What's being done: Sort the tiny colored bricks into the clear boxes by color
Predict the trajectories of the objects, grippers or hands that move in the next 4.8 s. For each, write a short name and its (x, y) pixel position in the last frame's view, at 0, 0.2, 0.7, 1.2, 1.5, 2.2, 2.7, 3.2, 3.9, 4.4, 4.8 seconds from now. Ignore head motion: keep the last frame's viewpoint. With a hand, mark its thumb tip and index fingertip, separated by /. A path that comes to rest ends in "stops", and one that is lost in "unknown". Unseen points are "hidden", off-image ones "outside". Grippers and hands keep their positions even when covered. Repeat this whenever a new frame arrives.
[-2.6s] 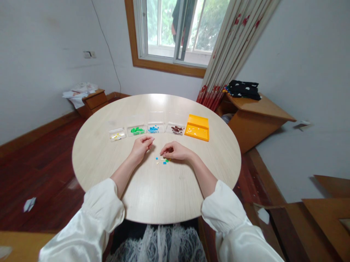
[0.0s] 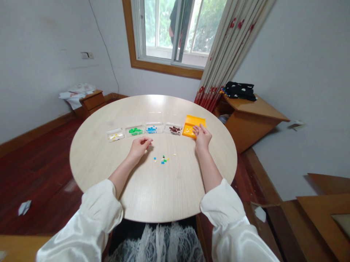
tiny white brick: (175, 154) (175, 154) (175, 154) (175, 154) (175, 154) (175, 154) (175, 154) (175, 154) (173, 151) (173, 139) (172, 139)
tiny white brick: (152, 140) (153, 139) (157, 144) (157, 145) (157, 145) (183, 129) hidden hidden hidden hidden hidden
tiny white brick: (155, 162) (155, 162) (155, 162) (155, 162) (155, 162) (155, 162) (155, 162) (155, 162) (157, 160) (156, 144) (156, 142)
left hand: (154, 139)/(152, 142) (155, 141)/(153, 140) (158, 144)/(154, 140) (160, 147)/(157, 142) (160, 149)/(157, 142) (152, 144)/(150, 139) (153, 142)/(151, 140) (161, 152)/(159, 154) (159, 161)/(158, 160) (159, 145)/(156, 143) (157, 144)/(156, 142)
right hand: (199, 127)/(199, 122) (199, 127)/(200, 123) (162, 142)/(159, 139) (156, 147)/(154, 146) (156, 147)/(154, 146) (182, 129)/(182, 129) (195, 128)/(198, 124) (172, 155)/(171, 152) (173, 151)/(174, 153) (171, 140)/(172, 139) (171, 141)/(171, 138)

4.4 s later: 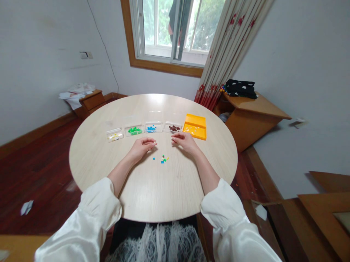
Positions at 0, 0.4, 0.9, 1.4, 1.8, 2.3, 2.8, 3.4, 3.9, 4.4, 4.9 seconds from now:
tiny white brick: (172, 138) (172, 138) (171, 139) (171, 139) (185, 130) hidden hidden hidden hidden hidden hidden
tiny white brick: (156, 143) (155, 141) (154, 141) (153, 141) (154, 141) (152, 141) (156, 142) (156, 144) (176, 131) hidden hidden
left hand: (158, 144)/(155, 142) (157, 143)/(156, 141) (155, 141)/(155, 142) (155, 140)/(153, 142) (154, 141)/(151, 140) (153, 140)/(151, 139) (155, 142)/(153, 142) (157, 144)/(156, 147) (153, 139)/(152, 144) (150, 138)/(149, 142) (159, 155)/(157, 154)
right hand: (171, 139)/(172, 138) (170, 140)/(171, 138) (170, 140)/(172, 139) (171, 142)/(172, 140) (185, 130)/(184, 129) (193, 129)/(196, 123) (161, 143)/(158, 141) (156, 145)/(156, 146) (175, 131)/(176, 131) (194, 128)/(197, 125) (168, 150)/(165, 147)

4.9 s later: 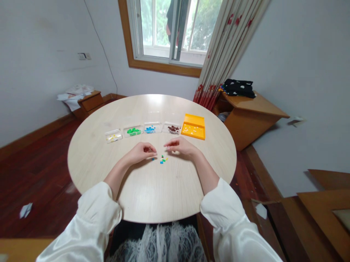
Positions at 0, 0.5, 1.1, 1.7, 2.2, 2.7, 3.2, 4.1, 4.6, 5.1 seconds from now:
tiny blue brick: (153, 159) (153, 159) (154, 151) (146, 134) (147, 128) hidden hidden hidden hidden hidden
tiny blue brick: (161, 163) (161, 163) (161, 160) (162, 144) (161, 145) (163, 142) (165, 139) (147, 129) hidden hidden
left hand: (158, 156)/(156, 155) (154, 162)/(155, 159) (156, 153)/(155, 152) (146, 135)/(147, 135) (146, 129)/(147, 129) (148, 130)/(150, 130) (163, 141)/(165, 139) (146, 130)/(146, 131) stops
right hand: (167, 150)/(165, 147) (164, 166)/(161, 162) (160, 161)/(160, 161) (161, 144)/(165, 149) (159, 145)/(163, 149) (161, 142)/(164, 145) (163, 138)/(165, 142) (161, 147)/(160, 148) (163, 157)/(160, 157) (162, 158)/(160, 158)

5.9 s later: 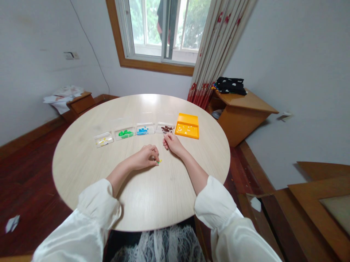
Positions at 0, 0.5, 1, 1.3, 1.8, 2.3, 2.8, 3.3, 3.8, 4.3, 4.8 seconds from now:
tiny green brick: (164, 136) (163, 137) (160, 139) (157, 141) (155, 141) (126, 131) hidden hidden hidden hidden hidden
tiny green brick: (157, 162) (130, 132) hidden hidden hidden hidden hidden hidden hidden hidden hidden
tiny white brick: hidden (155, 161) (155, 161) (155, 161) (155, 161) (155, 161) (154, 161) (154, 158) (158, 141) (160, 138) (186, 130)
tiny brown brick: hidden (155, 160) (155, 160) (155, 160) (155, 160) (155, 160) (155, 159) (154, 158) (158, 142) (160, 156) (160, 156)
left hand: (159, 164)/(159, 165) (132, 132)/(132, 132) (121, 132)/(121, 132) (142, 137)/(143, 135) (155, 143)/(155, 144) (127, 131)/(129, 132) (124, 132)/(125, 132) (127, 131)/(127, 130) (144, 136)/(145, 139) (155, 145)/(155, 147) (158, 152)/(158, 154)
right hand: (162, 134)/(164, 140) (161, 136)/(164, 140) (158, 141)/(160, 141) (156, 142)/(158, 141) (154, 141)/(155, 143) (154, 159)/(153, 156) (156, 164)/(152, 162) (156, 158)/(154, 160) (158, 142)/(156, 143) (159, 140)/(159, 140) (187, 125)/(189, 128)

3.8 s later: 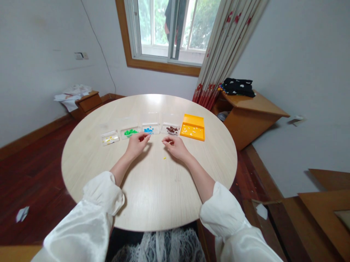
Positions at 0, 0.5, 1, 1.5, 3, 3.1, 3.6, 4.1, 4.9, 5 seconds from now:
tiny white brick: (163, 141) (165, 139) (192, 131) hidden hidden hidden hidden hidden hidden hidden
tiny brown brick: (163, 142) (164, 156) (164, 156) (164, 156) (161, 145) (163, 142) (175, 133) hidden hidden hidden
tiny yellow brick: (165, 158) (165, 158) (165, 158) (165, 158) (165, 158) (165, 158) (164, 157) (160, 149) (113, 132) (109, 130)
left hand: (150, 136)/(151, 139) (160, 145)/(160, 147) (163, 153)/(162, 155) (158, 144)/(156, 149) (160, 146)/(160, 148) (160, 145)/(159, 147) (164, 158)/(165, 159) (161, 148)/(162, 150) unknown
right hand: (163, 142)/(161, 144) (164, 140)/(164, 141) (193, 126)/(194, 129) (205, 122)/(203, 128) (160, 146)/(160, 147) (163, 143)/(165, 143) (175, 135)/(174, 134) (177, 132)/(178, 126) stops

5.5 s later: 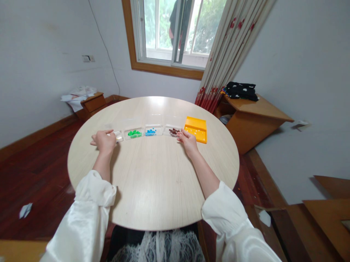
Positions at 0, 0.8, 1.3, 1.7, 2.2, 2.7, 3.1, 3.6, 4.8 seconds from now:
left hand: (112, 133)/(113, 132) (112, 129)/(111, 126) (122, 143)/(121, 136) (126, 145)/(121, 135) (126, 146)/(118, 134) (134, 125)/(127, 114) (156, 116)/(153, 112) (156, 127)/(153, 117) (162, 137)/(159, 128)
right hand: (178, 134)/(178, 128) (172, 140)/(169, 133) (173, 141)/(170, 134) (145, 143)/(143, 123) (131, 135)/(125, 126) (126, 144)/(127, 134) (126, 146)/(124, 136) (143, 155)/(138, 146) (174, 138)/(170, 130)

